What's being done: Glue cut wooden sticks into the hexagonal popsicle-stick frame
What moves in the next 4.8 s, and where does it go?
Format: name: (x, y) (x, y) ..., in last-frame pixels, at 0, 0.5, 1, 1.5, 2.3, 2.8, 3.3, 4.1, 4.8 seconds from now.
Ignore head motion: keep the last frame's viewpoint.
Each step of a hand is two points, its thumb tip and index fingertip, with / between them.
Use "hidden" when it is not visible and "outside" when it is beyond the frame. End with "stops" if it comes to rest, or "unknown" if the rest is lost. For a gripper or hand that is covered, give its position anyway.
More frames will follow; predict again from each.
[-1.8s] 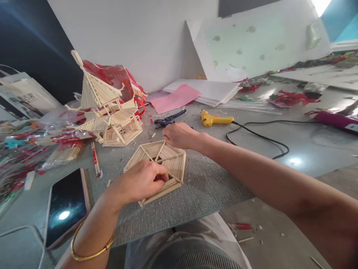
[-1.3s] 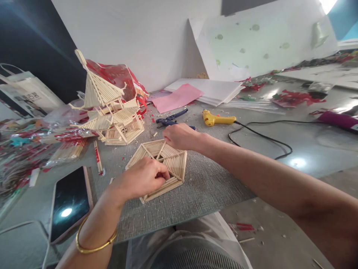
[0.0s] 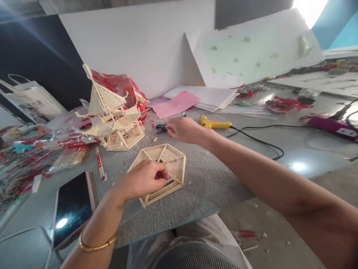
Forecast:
yellow hot glue gun: (213, 124) (208, 116) (202, 107) (187, 145) (187, 148) (187, 148) (188, 138) (185, 158) (185, 158)
short cut wooden stick: (167, 183) (165, 166) (153, 147) (150, 141) (153, 143) (153, 143) (151, 141) (145, 141) (145, 141)
left hand: (164, 182)/(167, 185) (168, 161)/(167, 161) (156, 145)/(155, 146) (151, 143)/(152, 143) (152, 145)/(152, 144) (152, 145)/(153, 143) (151, 142)/(148, 142) (138, 137)/(137, 138) (139, 137)/(137, 139)

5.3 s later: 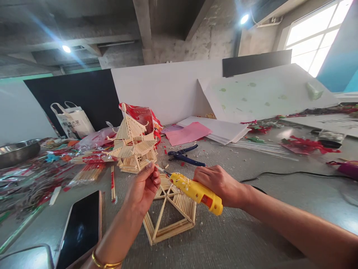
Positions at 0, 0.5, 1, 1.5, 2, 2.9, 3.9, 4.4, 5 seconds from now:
yellow hot glue gun: (196, 192) (210, 150) (214, 156) (214, 159) (213, 158) (211, 160) (220, 161) stops
short cut wooden stick: (160, 169) (171, 182) (175, 215) (176, 215) (178, 219) stops
left hand: (155, 164)/(153, 166) (172, 183)/(170, 183) (178, 218)/(178, 217) (176, 218)/(175, 219) (173, 222)/(174, 226) (172, 220)/(175, 226) (171, 219)/(173, 224) (170, 218)/(173, 223) (167, 219)/(171, 224)
right hand: (198, 187)/(198, 188) (213, 156)/(215, 154) (216, 164)/(220, 159) (220, 161)/(216, 156) (216, 157)/(212, 151) (210, 164)/(207, 162) (193, 185)/(187, 184) (192, 194)/(188, 195) (190, 197)/(188, 198)

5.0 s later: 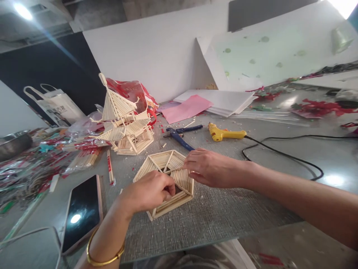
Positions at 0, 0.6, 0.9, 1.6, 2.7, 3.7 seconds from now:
right hand: (191, 174)/(189, 175) (191, 175)/(191, 175) (192, 172)/(190, 174) (183, 203)/(186, 203) (185, 189)/(185, 188) (189, 205)/(185, 199)

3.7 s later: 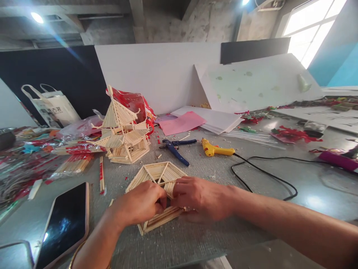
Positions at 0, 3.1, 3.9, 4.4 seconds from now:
right hand: (181, 218)/(177, 212) (180, 164)/(178, 173) (181, 179)/(182, 179) (173, 218)/(176, 223)

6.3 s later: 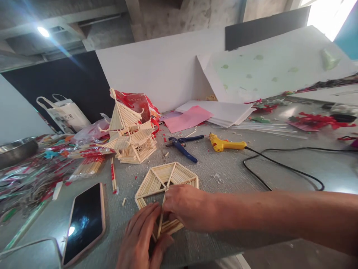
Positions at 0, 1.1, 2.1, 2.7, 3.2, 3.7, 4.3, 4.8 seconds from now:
left hand: (166, 237)/(159, 211) (166, 237)/(161, 211) (177, 229)/(181, 218) (177, 232)/(180, 213) (164, 242)/(164, 221) (165, 238)/(170, 221) (165, 239)/(165, 219) (163, 237)/(159, 209)
right hand: (173, 217)/(172, 219) (173, 221)/(167, 226) (196, 218)/(196, 219) (196, 213)/(184, 207) (190, 214)/(182, 210) (182, 228)/(184, 222) (183, 226)/(183, 222) (173, 225)/(171, 220)

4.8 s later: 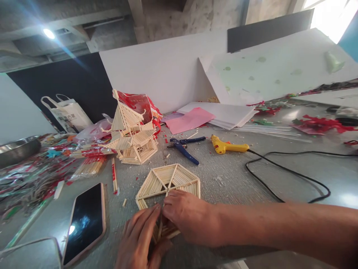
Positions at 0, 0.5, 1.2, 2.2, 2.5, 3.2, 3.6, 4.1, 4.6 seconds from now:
left hand: (164, 239)/(159, 211) (165, 240)/(159, 211) (164, 240)/(158, 211) (154, 230)/(150, 210) (154, 228)/(150, 209) (153, 229)/(151, 210) (156, 232)/(154, 209) (166, 228)/(173, 216) (167, 227)/(173, 217)
right hand: (173, 227)/(172, 222) (174, 232)/(172, 221) (176, 190)/(170, 193) (165, 224)/(164, 218) (163, 227)/(163, 219) (166, 220)/(164, 219) (180, 194)/(177, 200) (186, 228)/(190, 224) (189, 228)/(189, 228)

